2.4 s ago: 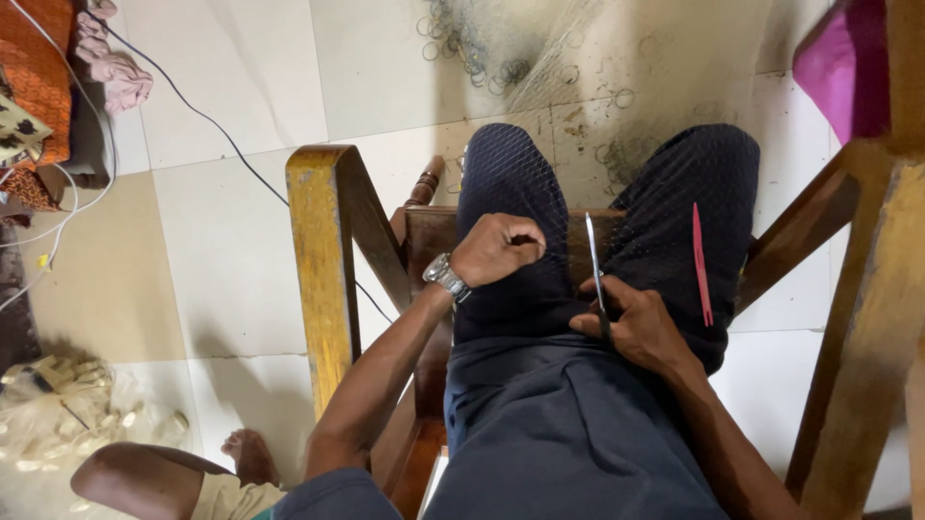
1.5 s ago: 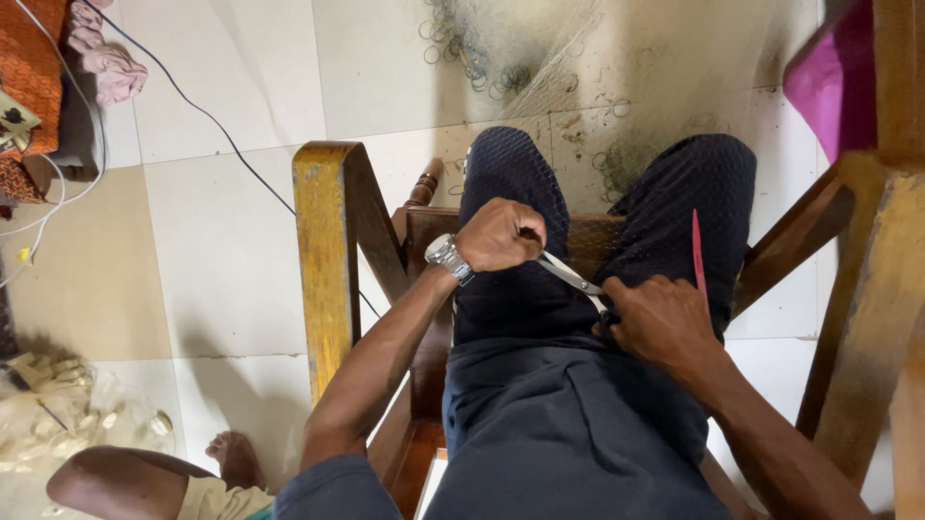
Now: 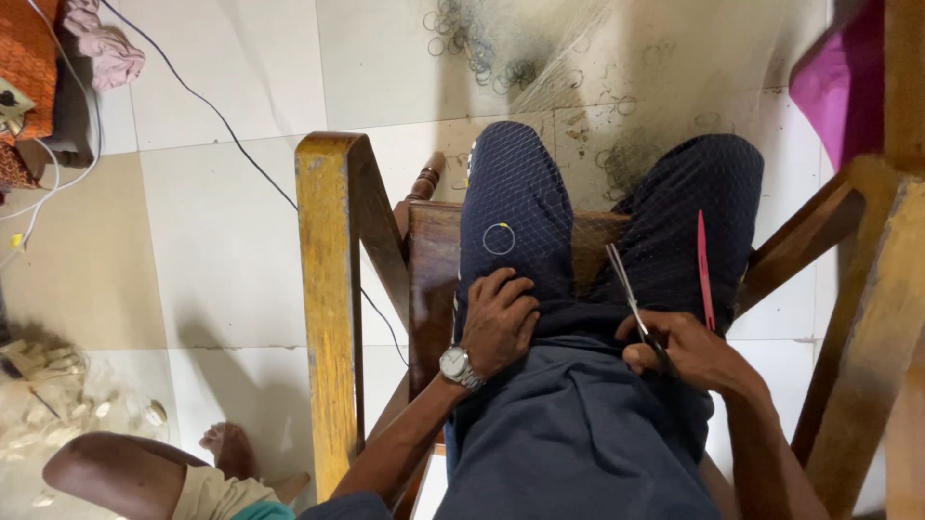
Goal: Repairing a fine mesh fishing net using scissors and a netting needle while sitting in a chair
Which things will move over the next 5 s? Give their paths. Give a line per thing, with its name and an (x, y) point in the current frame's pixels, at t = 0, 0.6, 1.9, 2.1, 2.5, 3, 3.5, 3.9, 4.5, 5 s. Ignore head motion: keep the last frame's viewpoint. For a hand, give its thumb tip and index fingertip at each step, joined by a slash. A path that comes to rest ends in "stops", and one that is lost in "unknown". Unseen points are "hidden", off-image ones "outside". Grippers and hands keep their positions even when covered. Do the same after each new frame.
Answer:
black-handled scissors: (636, 312) (644, 303) (737, 344) (735, 340) (730, 322) (796, 312) (851, 295) (833, 295) (847, 294) (856, 295)
fine mesh fishing net: (571, 224) (576, 225) (592, 227) (588, 228) (586, 226) (596, 227) (616, 224) (619, 216) stops
left hand: (536, 312)/(534, 306) (548, 303)/(546, 292) (536, 309)/(540, 303) (538, 313)/(545, 292) (542, 320)/(542, 309) (543, 321)/(541, 318) (562, 303)/(569, 297) (539, 256)/(553, 252) (560, 262)/(573, 260) (572, 268)/(571, 273)
right hand: (617, 351)/(617, 349) (630, 337)/(606, 324) (738, 401)/(681, 362) (732, 395)/(683, 355) (711, 365)/(681, 333) (763, 351)/(737, 313) (805, 328)/(780, 287) (785, 323)/(769, 286) (795, 315)/(782, 286) (796, 314)/(790, 280)

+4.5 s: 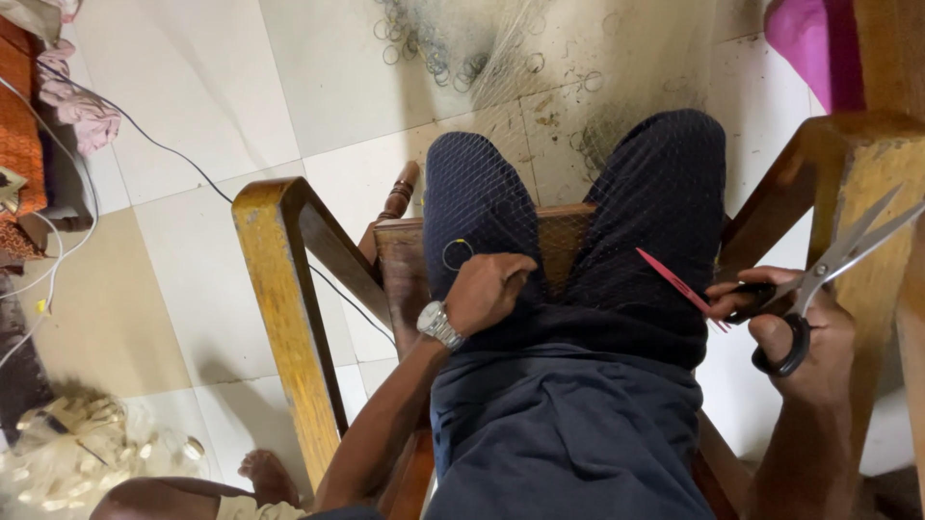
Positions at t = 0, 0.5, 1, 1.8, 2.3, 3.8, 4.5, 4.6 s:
black-handled scissors: (809, 282) (818, 282) (811, 277) (808, 264) (787, 241) (683, 342) (553, 376) (553, 374)
left hand: (522, 274)/(535, 269) (538, 276)/(539, 280) (574, 274)/(575, 261) (568, 275)/(573, 286) (568, 271)/(574, 279) (541, 354)/(541, 348) (499, 313)/(508, 302) (492, 292)/(501, 282)
right hand: (755, 311)/(745, 277) (756, 310)/(752, 270) (745, 302)/(755, 261) (744, 272)/(762, 243) (722, 252)/(742, 223) (641, 412)/(631, 301) (540, 426)/(533, 341) (540, 425)/(535, 342)

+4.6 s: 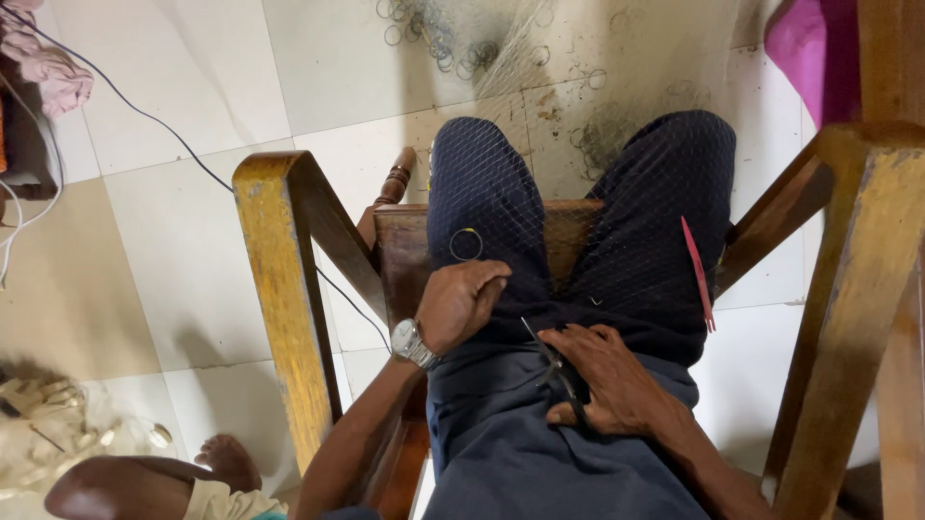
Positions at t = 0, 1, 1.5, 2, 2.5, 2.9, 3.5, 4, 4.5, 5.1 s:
black-handled scissors: (559, 368) (557, 363) (559, 364) (557, 360) (562, 357) (555, 337) (515, 349) stops
fine mesh fishing net: (571, 220) (576, 216) (580, 216) (581, 215) (578, 217) (571, 218) (554, 217) (547, 218) stops
left hand: (501, 283)/(510, 274) (549, 265)/(551, 275) (554, 268)/(557, 273) (548, 255)/(550, 262) (546, 321)/(555, 303) (543, 352)/(551, 319) (515, 328)/(529, 335) (516, 333)/(526, 340) (519, 336)/(524, 347) (521, 335)/(523, 350)
right hand: (546, 419)/(541, 335) (546, 411)/(539, 333) (546, 410)/(539, 332) (548, 406)/(540, 330) (553, 408)/(546, 330) (561, 377)/(571, 334) (552, 325)/(539, 318) (549, 283)/(549, 274) (544, 282)/(549, 285) (547, 279)/(551, 284)

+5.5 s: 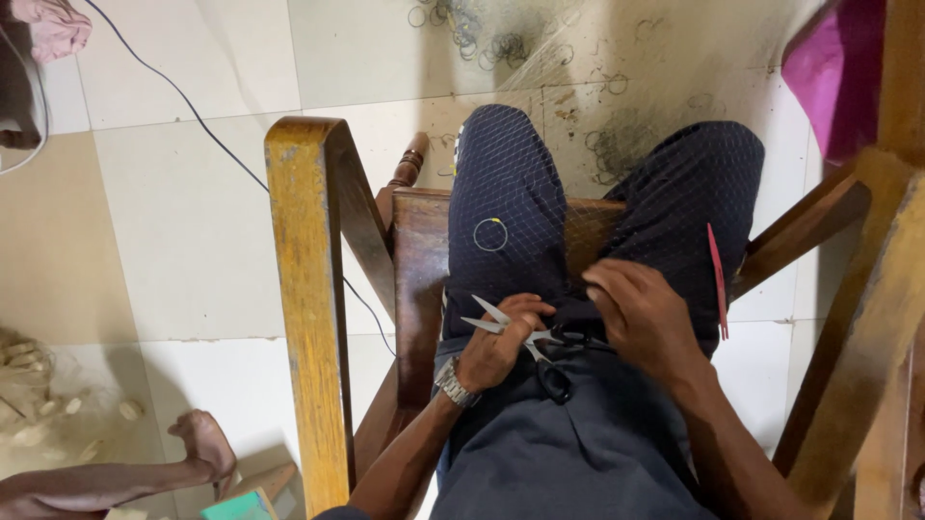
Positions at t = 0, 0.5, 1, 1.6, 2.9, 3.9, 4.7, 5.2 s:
black-handled scissors: (526, 337) (527, 331) (602, 296) (601, 294) (581, 277) (591, 322) (580, 336) (527, 317)
left hand: (534, 321)/(545, 338) (523, 313)/(541, 330) (560, 325)/(555, 334) (538, 287)/(535, 261) (543, 299)/(541, 295) (513, 273)/(514, 265) (520, 271)/(520, 265) (544, 309)/(556, 316)
right hand: (585, 292)/(580, 281) (552, 375)/(553, 321) (613, 351)/(601, 309) (602, 337)/(620, 330) (577, 308)/(594, 309) (603, 338)/(575, 335) (583, 370)/(570, 356) (548, 375)/(548, 325)

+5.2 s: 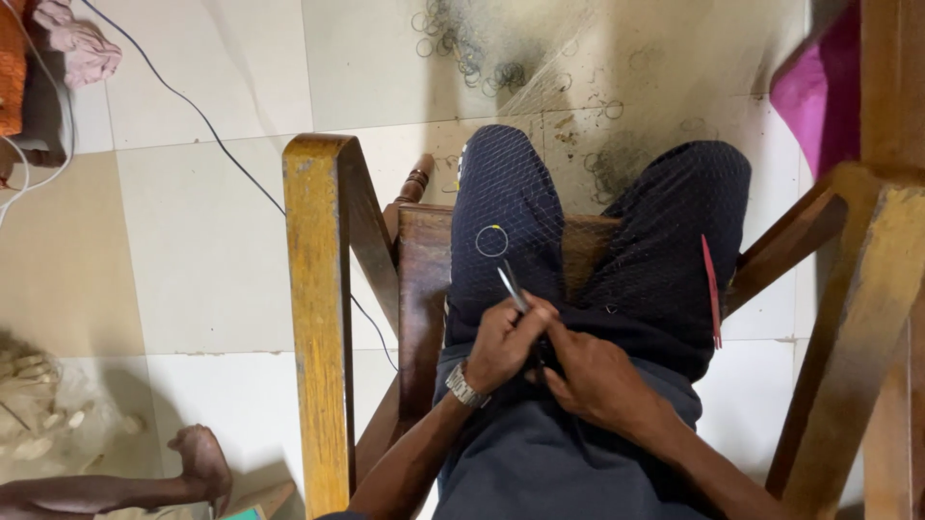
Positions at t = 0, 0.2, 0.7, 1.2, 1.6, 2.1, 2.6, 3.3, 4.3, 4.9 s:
black-handled scissors: (526, 318) (501, 304) (508, 316) (507, 295) (518, 276) (524, 287) (527, 286) (508, 288) (608, 334) (584, 318)
left hand: (541, 309)/(553, 316) (507, 290)/(521, 305) (517, 299)/(528, 313) (521, 287)/(525, 294) (535, 274)/(536, 256) (539, 279)/(544, 257) (539, 279)/(546, 261) (528, 275)/(531, 259) (534, 277)/(536, 272) (532, 277)/(531, 273)
right hand: (546, 375)/(546, 327) (554, 319)/(543, 305) (534, 258)/(529, 258) (544, 270)/(543, 267) (547, 271)/(545, 270) (547, 269)/(544, 270) (547, 272)/(542, 272) (533, 336)/(540, 305) (638, 361)/(586, 356) (616, 341)/(562, 337)

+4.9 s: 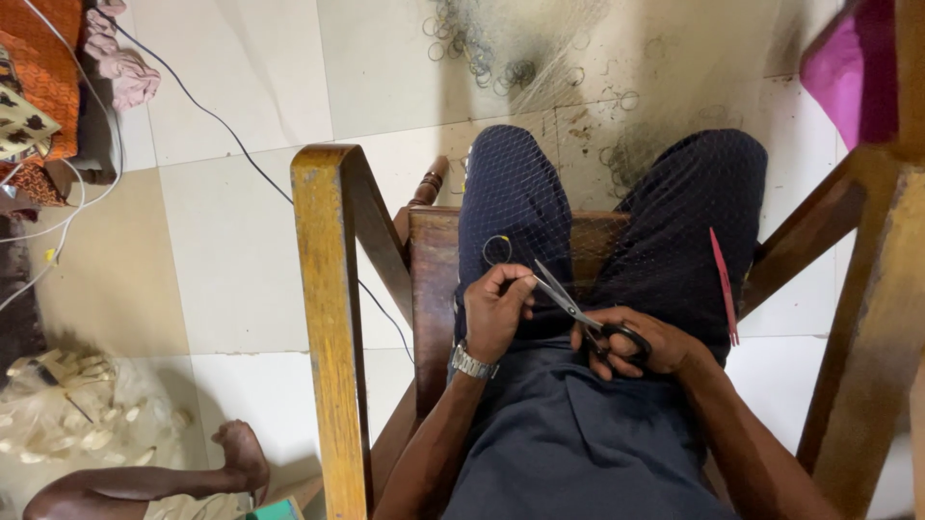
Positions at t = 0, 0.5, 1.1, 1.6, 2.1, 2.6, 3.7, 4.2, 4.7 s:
black-handled scissors: (582, 318) (578, 313) (620, 321) (601, 325) (603, 324) (602, 324) (602, 322) (608, 323) (638, 320)
left hand: (530, 278)/(530, 274) (530, 275)/(529, 271) (536, 245)/(537, 239) (542, 248)/(544, 243) (554, 258)/(555, 260) (501, 267)/(503, 259) (520, 300)/(510, 298) stops
right hand: (612, 340)/(562, 337) (583, 345)/(563, 332) (621, 355)/(592, 333) (593, 362)/(589, 350) (594, 373)/(615, 354) (599, 375)/(613, 357) (594, 366)/(621, 353) (602, 367)/(620, 355) (631, 365)/(630, 352)

